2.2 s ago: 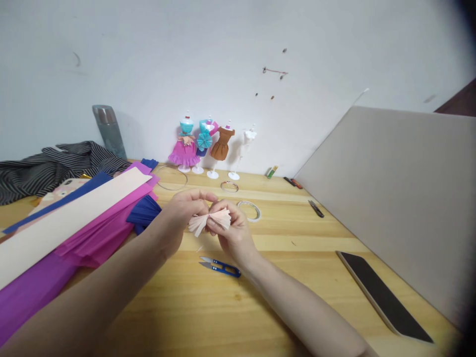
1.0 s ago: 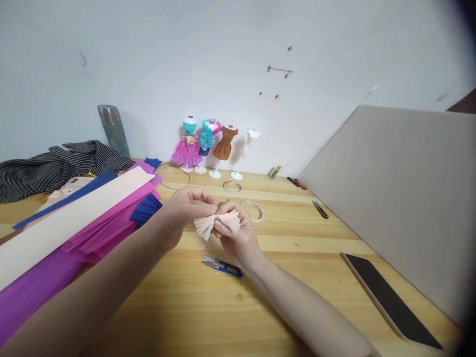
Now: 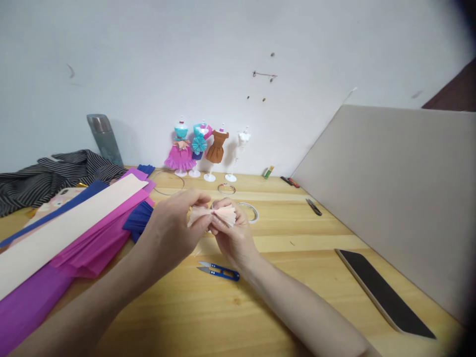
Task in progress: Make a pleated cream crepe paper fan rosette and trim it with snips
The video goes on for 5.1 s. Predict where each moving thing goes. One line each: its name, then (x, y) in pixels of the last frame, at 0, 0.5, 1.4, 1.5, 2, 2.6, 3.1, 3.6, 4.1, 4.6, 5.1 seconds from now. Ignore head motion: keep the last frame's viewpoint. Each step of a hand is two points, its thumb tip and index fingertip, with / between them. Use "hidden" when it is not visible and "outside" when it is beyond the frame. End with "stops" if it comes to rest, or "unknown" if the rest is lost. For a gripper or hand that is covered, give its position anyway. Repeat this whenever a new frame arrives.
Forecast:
left hand: (204, 212)/(209, 207) (202, 214)/(206, 218) (204, 214)/(207, 222) (204, 215)/(206, 223) (205, 210)/(205, 221) (206, 209)/(206, 221) (208, 214)/(209, 225) (208, 210)/(213, 205) (207, 212)/(211, 222) (209, 212)/(206, 218) (203, 204)/(198, 211)
right hand: (211, 218)/(217, 213) (209, 216)/(215, 214) (207, 219)/(212, 215) (206, 219)/(211, 215) (206, 217)/(216, 208) (209, 216)/(214, 217) (209, 218)/(212, 223) (213, 212)/(214, 218) stops

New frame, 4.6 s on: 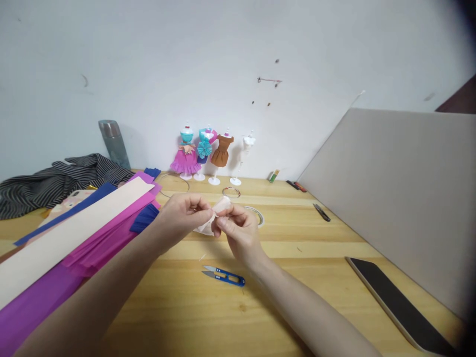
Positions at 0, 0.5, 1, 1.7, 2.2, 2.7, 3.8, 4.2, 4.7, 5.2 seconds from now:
pleated cream crepe paper rosette: (214, 215) (211, 214) (218, 218) (222, 238) (221, 232) (218, 223) (211, 217) (208, 218) (204, 219) (197, 214)
left hand: (216, 215)/(213, 222) (210, 208)/(204, 214) (217, 221)/(214, 229) (208, 227)/(211, 236) (208, 223)/(206, 234) (207, 221)/(205, 230) (210, 218)/(214, 223) (205, 215)/(207, 222) (202, 218)/(198, 227) (198, 211)/(191, 216)
right hand: (217, 219)/(217, 218) (220, 214)/(218, 218) (219, 218)/(221, 222) (218, 229)/(215, 231) (218, 217)/(223, 229) (212, 228)/(214, 226) (215, 217)/(216, 221) (210, 218)/(213, 221) (213, 223)/(205, 222) (211, 222)/(197, 204)

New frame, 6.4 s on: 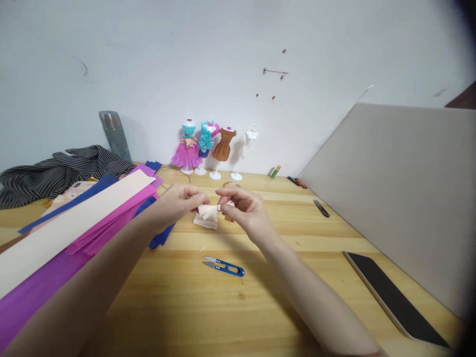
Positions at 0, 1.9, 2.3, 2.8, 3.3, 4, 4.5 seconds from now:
pleated cream crepe paper rosette: (210, 210) (215, 200) (218, 207) (220, 210) (214, 203) (216, 199) (216, 203)
right hand: (220, 206)/(217, 195) (219, 208)/(217, 201) (220, 204)/(218, 202) (214, 205)/(220, 210) (219, 200)/(222, 203) (218, 201)/(222, 206) (220, 206)/(226, 211)

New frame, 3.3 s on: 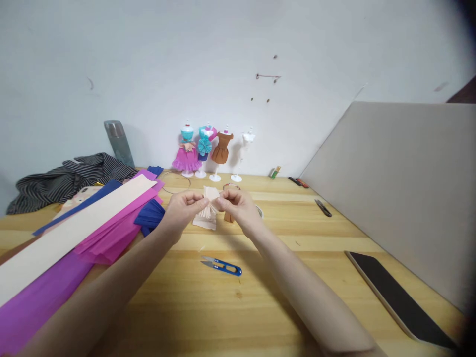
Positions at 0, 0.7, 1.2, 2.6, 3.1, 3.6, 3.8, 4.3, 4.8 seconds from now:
pleated cream crepe paper rosette: (209, 203) (210, 199) (210, 203) (204, 206) (202, 200) (198, 196) (198, 197) (201, 201) (197, 208)
left hand: (212, 201)/(208, 205) (210, 196)/(214, 211) (217, 212)/(212, 212) (210, 208)/(208, 207) (207, 200)/(209, 200) (204, 194)/(204, 198) (205, 195)/(205, 199) (206, 199)/(207, 205) (203, 207)/(203, 210)
right hand: (213, 201)/(217, 204) (212, 201)/(217, 206) (214, 206)/(221, 211) (212, 207)/(215, 204) (206, 213)/(209, 202) (201, 216)/(206, 219) (200, 212)/(203, 216) (203, 211)/(202, 216) (196, 219)/(199, 219)

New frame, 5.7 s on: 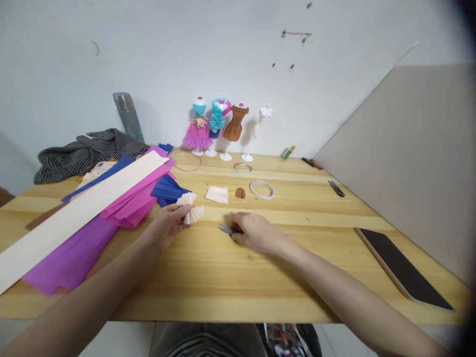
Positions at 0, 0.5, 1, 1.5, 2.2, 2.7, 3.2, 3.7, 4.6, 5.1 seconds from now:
pleated cream crepe paper rosette: (190, 208) (203, 223) (210, 228) (210, 228) (213, 233) stops
blue thread snips: (232, 231) (227, 222) (238, 218) (227, 229) (228, 232) stops
left hand: (196, 205)/(194, 207) (209, 221)/(210, 222) (215, 228)/(215, 229) (212, 227)/(210, 229) (219, 232)/(219, 234) (220, 233)/(221, 236) (222, 233)/(222, 234) (221, 233)/(221, 234) stops
right hand: (236, 234)/(235, 232) (230, 227)/(226, 228) (239, 216)/(233, 221) (227, 230)/(230, 243) (227, 229)/(233, 245) stops

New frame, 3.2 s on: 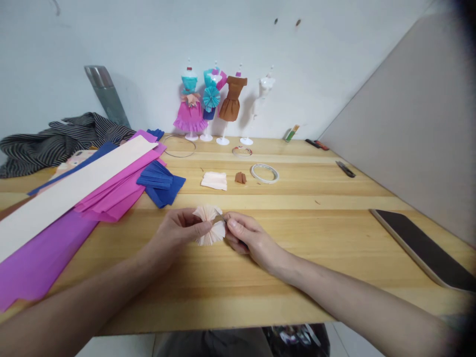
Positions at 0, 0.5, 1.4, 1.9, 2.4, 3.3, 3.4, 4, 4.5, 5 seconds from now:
pleated cream crepe paper rosette: (209, 225) (208, 224) (207, 224) (207, 223) (206, 223) (210, 229) (210, 230) (209, 231) (207, 233) (207, 235)
left hand: (218, 223)/(219, 223) (217, 223)/(218, 224) (213, 222)/(215, 225) (214, 221)/(214, 222) (213, 222)/(215, 224) (218, 232)/(215, 236) (218, 232)/(215, 235) (217, 233)/(213, 237) (215, 234)/(210, 239) (215, 238)/(205, 243)

